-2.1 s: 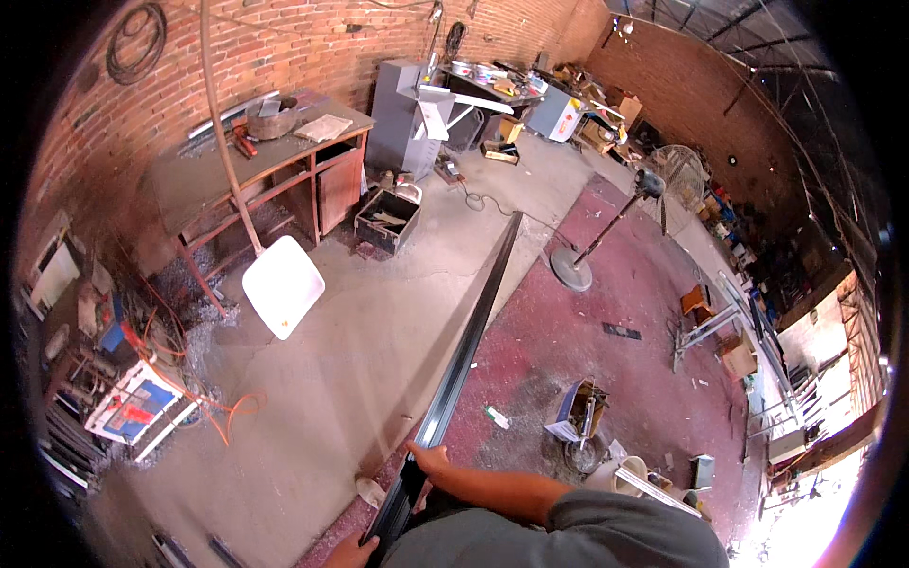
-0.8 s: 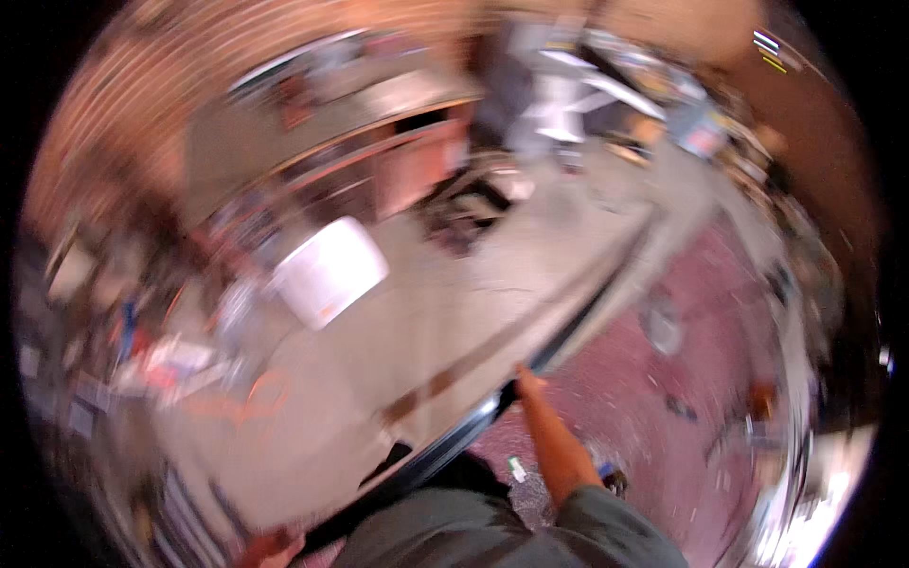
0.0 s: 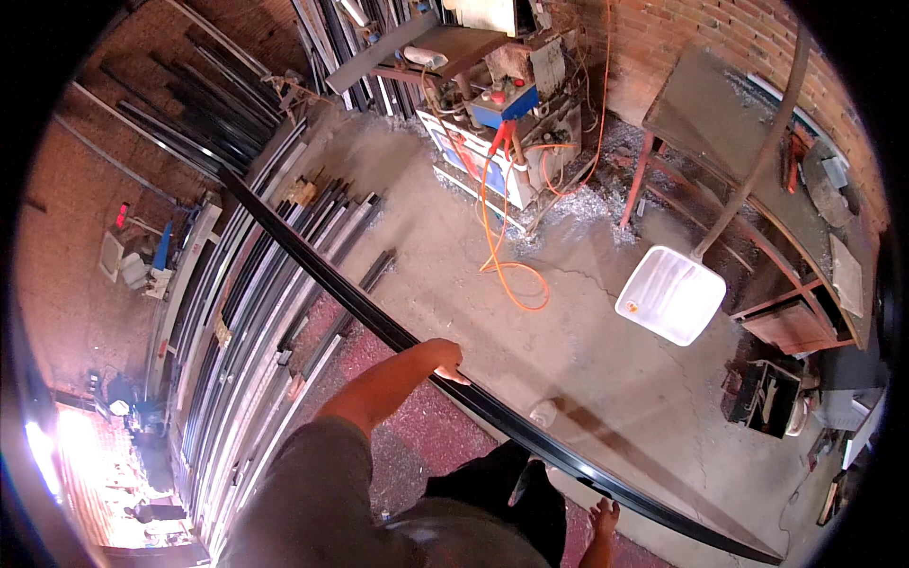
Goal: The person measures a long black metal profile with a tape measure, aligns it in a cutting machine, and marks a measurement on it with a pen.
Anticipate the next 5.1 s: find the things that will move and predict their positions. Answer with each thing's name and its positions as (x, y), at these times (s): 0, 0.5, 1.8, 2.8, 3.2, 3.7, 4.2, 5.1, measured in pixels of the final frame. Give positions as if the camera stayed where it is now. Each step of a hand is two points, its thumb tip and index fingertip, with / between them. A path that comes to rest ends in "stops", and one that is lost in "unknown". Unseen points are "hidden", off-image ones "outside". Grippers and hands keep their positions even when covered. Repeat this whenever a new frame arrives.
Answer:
long black metal profile: (466, 395) (473, 361) hidden hidden hidden hidden hidden hidden
left hand: (466, 386)/(449, 367) (489, 364)/(478, 353) (475, 362)/(473, 352) outside unknown
right hand: (606, 498)/(611, 499) (532, 513)/(540, 517) (531, 530)/(528, 530) outside outside unknown

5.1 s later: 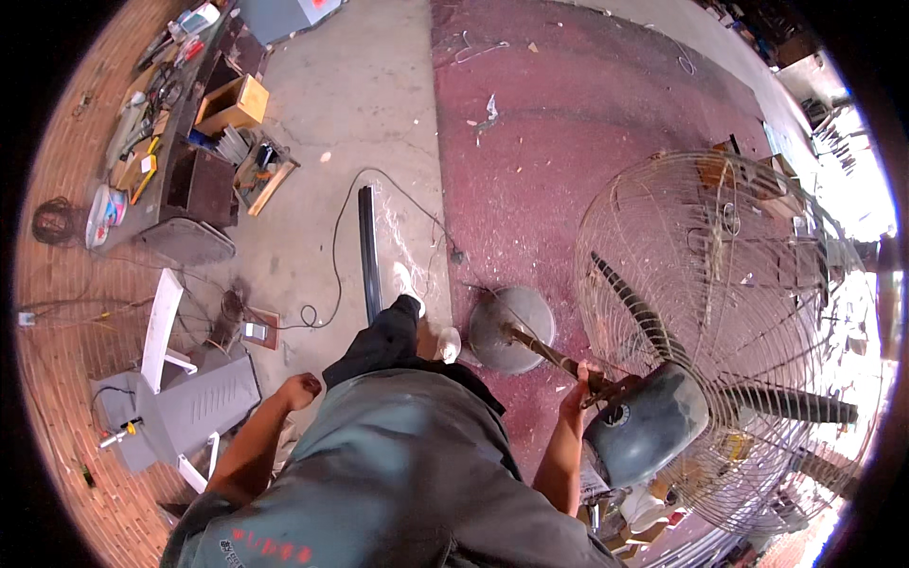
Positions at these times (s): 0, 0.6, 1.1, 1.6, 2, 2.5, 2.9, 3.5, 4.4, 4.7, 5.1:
large pedestal fan: (604, 385) (588, 304) (574, 286) (585, 194) (445, 22) outside outside (245, 0) stops
left hand: (317, 387)/(317, 386) (307, 238)/(305, 239) (306, 256)/(306, 257) (298, 288)/(301, 290) (300, 305)/(304, 307) (309, 255)/(314, 261) (328, 182)/(331, 187) (342, 118)/(342, 135) (391, 165)/(394, 177) (403, 192)/(407, 201) (460, 197)/(467, 204)
right hand: (583, 366)/(585, 370) (574, 295)/(569, 302) (566, 281)/(561, 290) (561, 202)/(564, 203) (451, 54)/(458, 43) outside outside (260, 11)/(261, 8) (352, 51)/(346, 55) (331, 50)/(327, 56) (293, 89)/(290, 95)

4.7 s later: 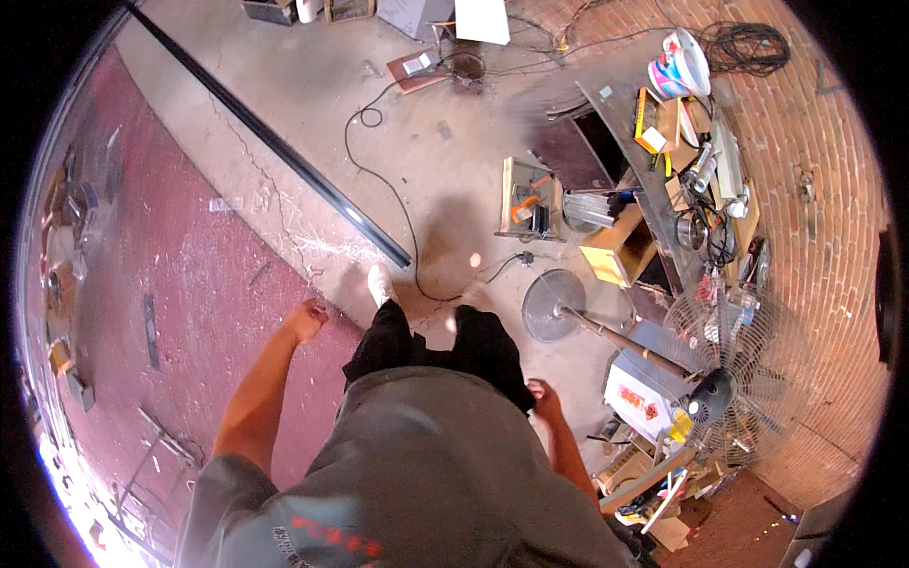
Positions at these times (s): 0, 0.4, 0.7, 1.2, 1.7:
left hand: (325, 317)/(321, 311) (296, 348)/(291, 345) (337, 334)/(333, 330) (351, 338)/(344, 331) (407, 410)/(398, 402)
right hand: (525, 390)/(526, 380) (512, 339)/(516, 328) (513, 368)/(515, 360) (538, 407)/(537, 400) (570, 413)/(572, 404)

